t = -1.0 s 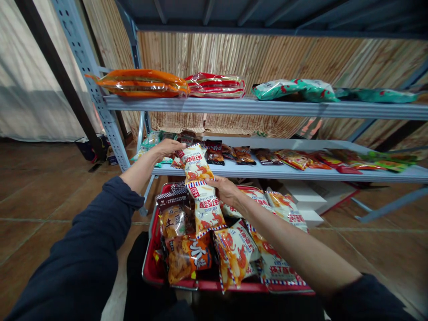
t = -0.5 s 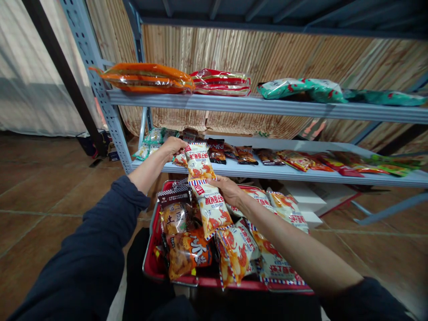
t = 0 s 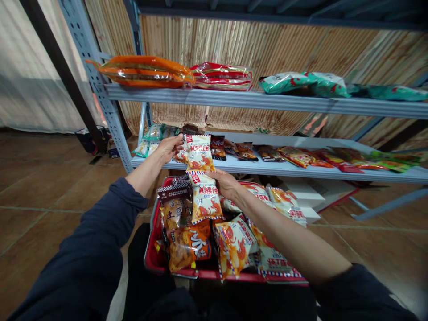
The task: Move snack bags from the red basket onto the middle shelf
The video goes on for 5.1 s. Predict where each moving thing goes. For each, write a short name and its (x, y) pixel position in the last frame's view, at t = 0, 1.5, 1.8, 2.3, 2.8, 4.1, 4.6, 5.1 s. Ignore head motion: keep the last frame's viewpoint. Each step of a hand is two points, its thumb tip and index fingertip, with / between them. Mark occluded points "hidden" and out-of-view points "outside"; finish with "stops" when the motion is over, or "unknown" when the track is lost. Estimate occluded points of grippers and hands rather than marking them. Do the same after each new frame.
linked pair of white shrimp snack bags: (202, 177) (208, 166) (207, 167) (206, 168) (207, 169) (202, 173) (204, 172) (197, 171)
left hand: (184, 136)/(183, 142) (189, 195)/(190, 195) (201, 199)/(197, 203) (202, 204)/(198, 206) (187, 198)/(188, 200) (189, 205)/(186, 206) (184, 198)/(185, 191) (201, 179)/(201, 169)
right hand: (205, 174)/(204, 170) (214, 163)/(215, 162) (212, 164)/(213, 162) (212, 165)/(213, 163) (214, 167)/(213, 164) (209, 170)/(209, 167) (209, 168)/(210, 165) (199, 166)/(199, 165)

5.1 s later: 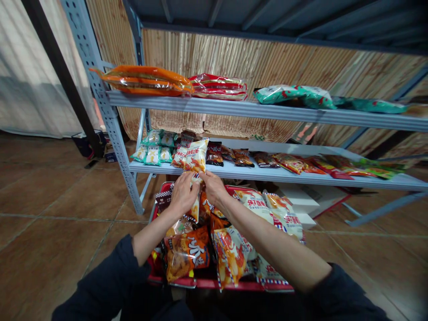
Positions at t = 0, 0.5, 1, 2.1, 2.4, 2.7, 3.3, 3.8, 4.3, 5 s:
linked pair of white shrimp snack bags: (195, 177) (191, 175) (185, 177) (192, 180) (191, 181) (193, 183) (192, 183) (193, 186) (193, 184) (194, 179)
left hand: (199, 184)/(199, 174) (199, 180)/(192, 168) (177, 169)/(179, 170) (178, 168)/(179, 162) (172, 151)/(173, 152) (173, 147)/(172, 149) (172, 146)/(172, 151) (172, 150)/(168, 154) (172, 149)/(168, 153) (175, 159)/(180, 166)
right hand: (197, 171)/(197, 170) (195, 170)/(190, 172) (192, 175)/(189, 174) (197, 183)/(195, 176) (197, 181)/(196, 176) (198, 184)/(197, 179) (198, 184)/(198, 179) (199, 185)/(198, 181) (200, 180)/(199, 178) (201, 177)/(201, 174)

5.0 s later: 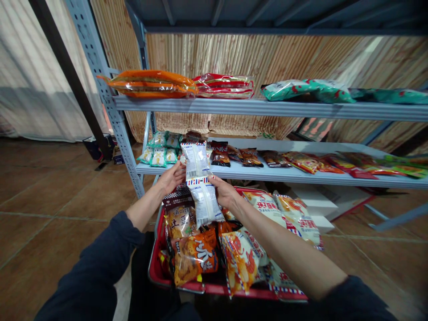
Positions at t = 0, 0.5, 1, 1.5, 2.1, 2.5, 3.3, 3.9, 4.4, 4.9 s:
linked pair of white shrimp snack bags: (199, 181) (201, 176) (202, 177) (202, 176) (201, 178) (200, 177) (199, 179) (209, 168) (207, 172) (205, 177)
left hand: (180, 161)/(185, 167) (192, 185)/(195, 186) (197, 191)/(199, 188) (198, 194)/(197, 186) (194, 184)/(198, 185) (194, 180)/(196, 181) (194, 182)/(194, 178) (193, 196)/(194, 195) (195, 205)/(193, 205) (194, 210)/(191, 210)
right hand: (207, 179)/(206, 176) (209, 176)/(209, 173) (210, 176)/(209, 173) (210, 175)/(210, 174) (210, 176)/(209, 174) (209, 176)/(209, 174) (208, 179)/(208, 176) (217, 169)/(217, 167) (215, 172)/(215, 169) (212, 176)/(212, 172)

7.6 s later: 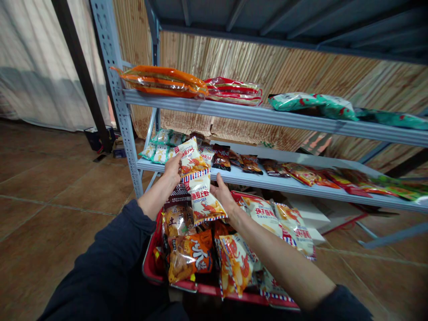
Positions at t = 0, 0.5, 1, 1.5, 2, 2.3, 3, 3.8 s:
linked pair of white shrimp snack bags: (198, 177) (195, 184) (195, 185) (198, 186) (199, 188) (199, 189) (198, 189) (203, 172)
left hand: (183, 152)/(183, 155) (189, 154)/(185, 157) (187, 150)/(184, 151) (188, 153)/(186, 155) (189, 158)/(187, 156) (187, 160)/(188, 159) (187, 157)/(186, 155) (191, 158)/(194, 165)
right hand: (216, 174)/(197, 183) (207, 185)/(208, 183) (203, 184)/(204, 183) (205, 186)/(205, 185) (206, 187)/(205, 186) (206, 189)/(205, 187) (205, 188)/(204, 186) (209, 174)/(210, 171)

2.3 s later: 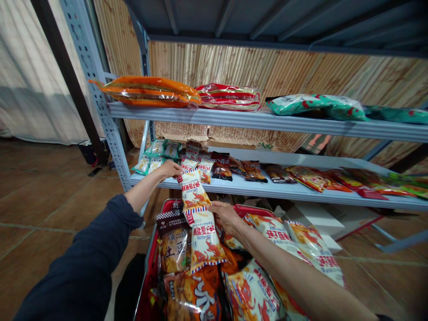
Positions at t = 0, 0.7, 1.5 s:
linked pair of white shrimp snack bags: (198, 210) (197, 209) (201, 189)
left hand: (183, 176)/(184, 175) (182, 172)/(181, 171) (187, 174)/(190, 181)
right hand: (206, 208)/(204, 206) (204, 208)/(204, 205) (208, 190)/(209, 187)

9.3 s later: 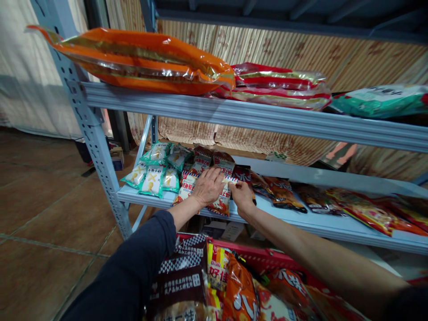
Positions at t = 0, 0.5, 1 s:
left hand: (224, 184)/(224, 176) (187, 161)/(186, 153) (183, 157)/(178, 150)
right hand: (230, 183)/(233, 182) (230, 177)/(231, 178) (232, 172)/(231, 171)

